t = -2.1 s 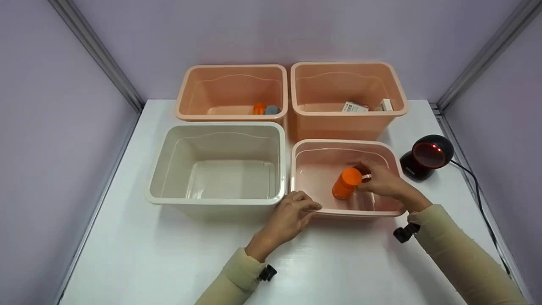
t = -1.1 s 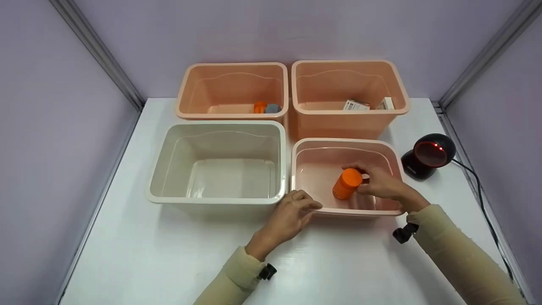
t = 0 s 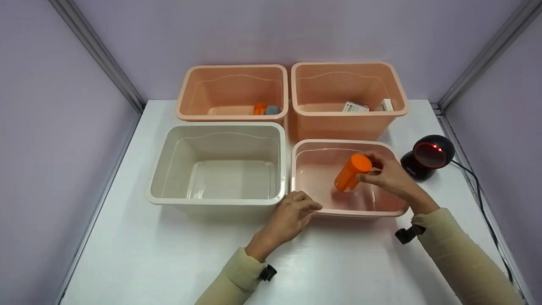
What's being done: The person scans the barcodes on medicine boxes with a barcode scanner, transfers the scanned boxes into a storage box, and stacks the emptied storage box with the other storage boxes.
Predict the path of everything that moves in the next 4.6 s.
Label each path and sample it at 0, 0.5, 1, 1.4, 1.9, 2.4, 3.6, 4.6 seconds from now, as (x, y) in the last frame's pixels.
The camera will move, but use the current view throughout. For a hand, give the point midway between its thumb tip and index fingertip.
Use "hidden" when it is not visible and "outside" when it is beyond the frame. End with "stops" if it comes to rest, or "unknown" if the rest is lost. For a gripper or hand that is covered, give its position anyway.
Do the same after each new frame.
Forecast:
orange cylindrical medicine bottle: (353, 172) (365, 166) (380, 163) (396, 158) (414, 156) (433, 157) (435, 169) (438, 172)
right hand: (355, 166) (369, 158) (385, 155) (402, 151) (421, 148) (441, 152) (445, 164) (449, 168)

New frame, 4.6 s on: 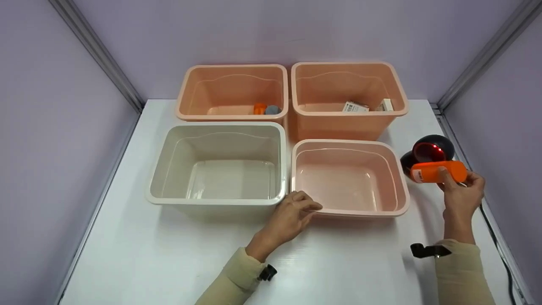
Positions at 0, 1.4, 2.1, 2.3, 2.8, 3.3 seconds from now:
orange cylindrical medicine bottle: (438, 172) (433, 168) (428, 153) (422, 148) (404, 138) (382, 126)
right hand: (449, 168) (445, 163) (438, 148) (431, 144) (413, 132) (390, 119)

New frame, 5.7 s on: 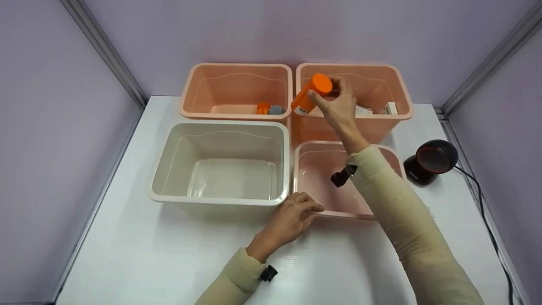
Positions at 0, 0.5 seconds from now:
right hand: (317, 87) (305, 84)

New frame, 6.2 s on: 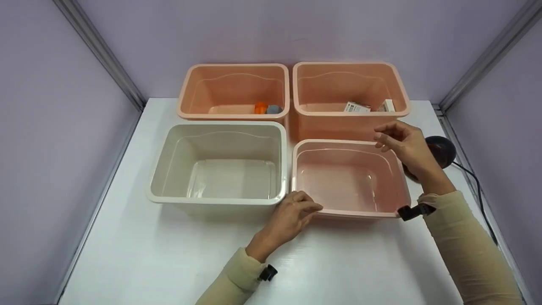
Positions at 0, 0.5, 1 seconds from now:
right hand: (374, 133) (390, 143) (398, 151)

